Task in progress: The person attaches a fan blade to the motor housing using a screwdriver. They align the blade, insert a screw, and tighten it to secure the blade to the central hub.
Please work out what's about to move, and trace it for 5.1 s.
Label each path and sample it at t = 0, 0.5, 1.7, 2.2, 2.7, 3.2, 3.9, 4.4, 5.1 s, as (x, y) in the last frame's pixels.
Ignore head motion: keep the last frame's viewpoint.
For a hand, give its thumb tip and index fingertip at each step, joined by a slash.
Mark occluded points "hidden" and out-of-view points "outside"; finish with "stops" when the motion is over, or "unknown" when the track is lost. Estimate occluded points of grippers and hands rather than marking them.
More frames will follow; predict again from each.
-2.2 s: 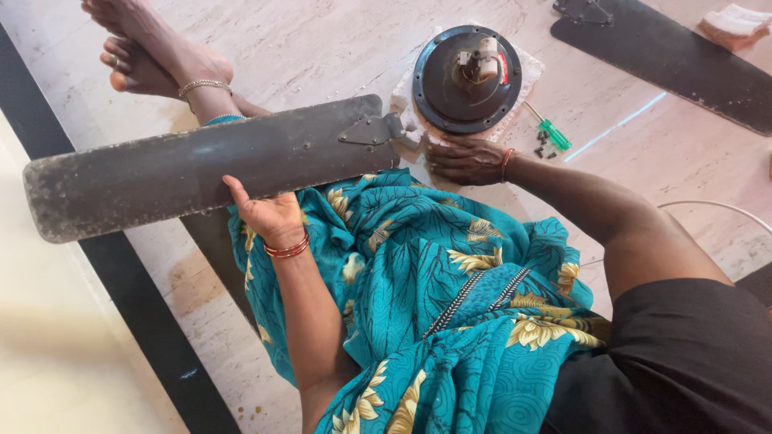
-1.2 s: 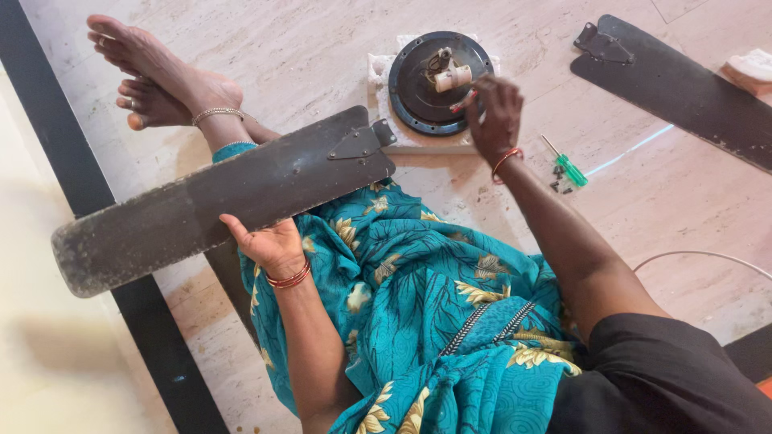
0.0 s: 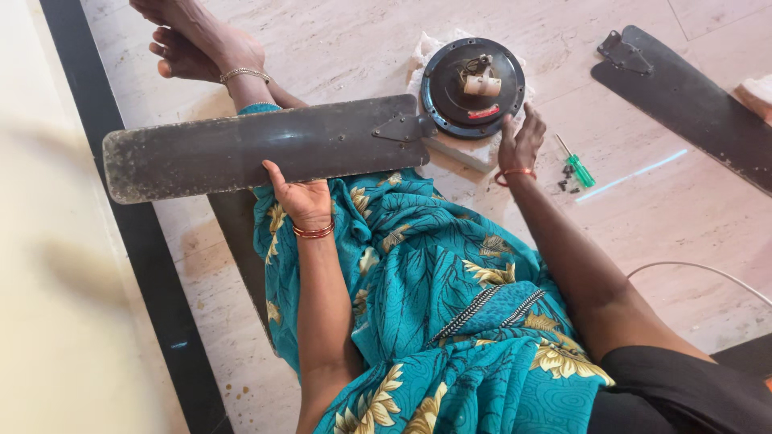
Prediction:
dark metal fan blade: (265, 148) (263, 148) (262, 149) (261, 149) (259, 143) (259, 136) (259, 132) (253, 124) (248, 117)
round black fan motor housing: (473, 88) (478, 80) (466, 62) (474, 75) (480, 93) (478, 113) (485, 104) stops
white foam block: (470, 104) (474, 96) (456, 81) (467, 90) (473, 105) (473, 123) (481, 114) stops
left hand: (264, 163)/(278, 140) (257, 164)/(270, 140) (264, 162)/(276, 138) (265, 164)/(276, 139) (265, 158)/(282, 134) (279, 150)/(285, 138) (274, 157)/(248, 146) (273, 148)/(242, 145) (270, 149)/(253, 151)
right hand: (506, 118)/(526, 104) (464, 163)/(441, 151) (502, 97)/(522, 76) (500, 119)/(524, 104) (499, 152)/(525, 131) (404, 202)/(416, 155) (398, 185)/(400, 142) (403, 187)/(397, 143) (404, 180)/(403, 143)

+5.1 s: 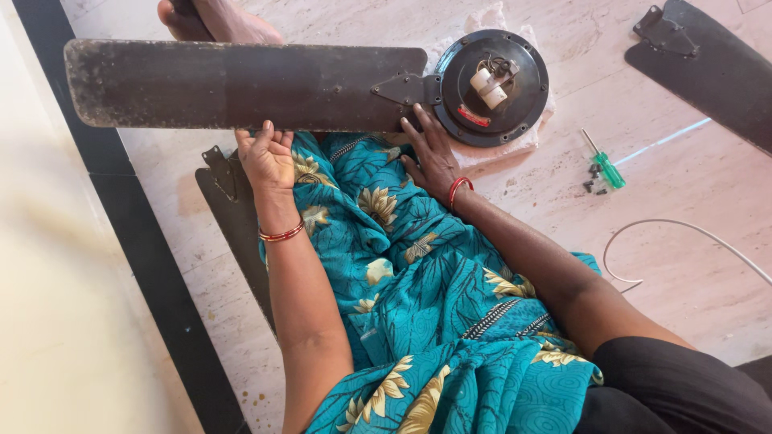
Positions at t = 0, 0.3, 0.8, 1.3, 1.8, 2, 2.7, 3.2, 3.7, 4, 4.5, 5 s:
dark metal fan blade: (249, 87) (252, 84) (256, 83) (257, 84) (258, 83) (257, 84) (254, 90) (258, 91) (272, 91) (275, 90) stops
left hand: (270, 121)/(251, 123) (270, 121)/(252, 120) (269, 119)/(248, 108) (271, 118)/(251, 111) (272, 117)/(253, 114) (273, 118)/(253, 115) (264, 111)/(255, 109) (261, 111)/(237, 120) (270, 117)/(197, 143) (280, 114)/(254, 76) (380, 150)/(348, 83) (344, 124)/(369, 82)
right hand: (403, 159)/(404, 119) (410, 158)/(420, 123) (408, 152)/(416, 118) (409, 154)/(417, 121) stops

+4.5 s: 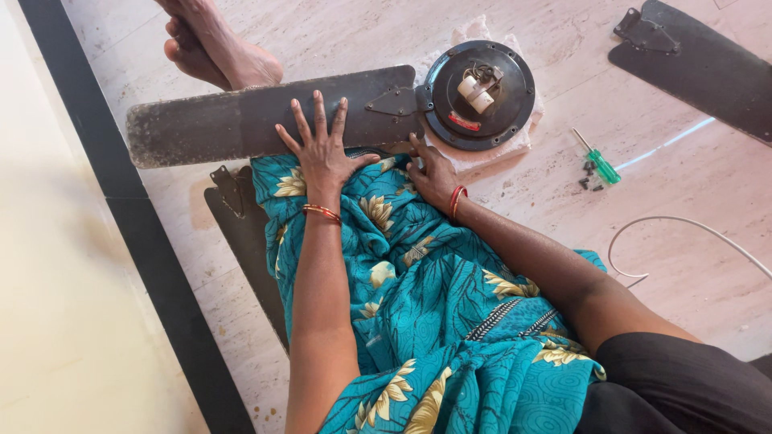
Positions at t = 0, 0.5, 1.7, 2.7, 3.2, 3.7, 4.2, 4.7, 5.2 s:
small dark screw: hidden hidden hidden (567, 187) (567, 187) (528, 198) (489, 199) (480, 171) hidden
left hand: (381, 165)/(345, 103) (345, 143)/(365, 101) (362, 151)/(359, 106) (369, 146)/(364, 106) (346, 156)/(329, 153) (332, 130)/(323, 126) (323, 125)/(319, 121) (326, 123)/(318, 123) (328, 122)/(318, 129)
right hand: (410, 168)/(414, 133) (412, 167)/(415, 137) (588, 186)/(591, 181) (582, 193)/(579, 186) (581, 192)/(581, 186) (535, 202)/(531, 198) (494, 204)/(492, 201) (484, 174)/(483, 170) (452, 105)/(451, 104)

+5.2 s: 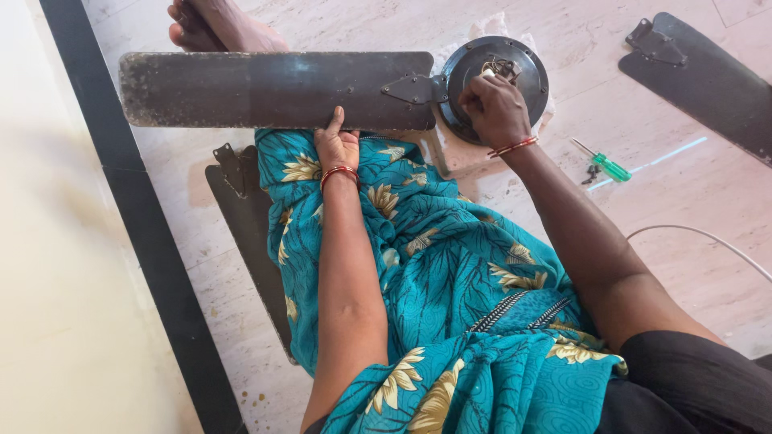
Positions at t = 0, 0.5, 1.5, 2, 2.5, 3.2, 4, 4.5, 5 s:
right hand: (470, 102)/(468, 100) (447, 95)/(446, 92) (442, 86)/(440, 90) (441, 89)/(438, 93) (451, 78)/(444, 77) (444, 88)/(443, 88) (437, 95)/(434, 91) (433, 98)/(432, 93) (442, 98)/(440, 83)

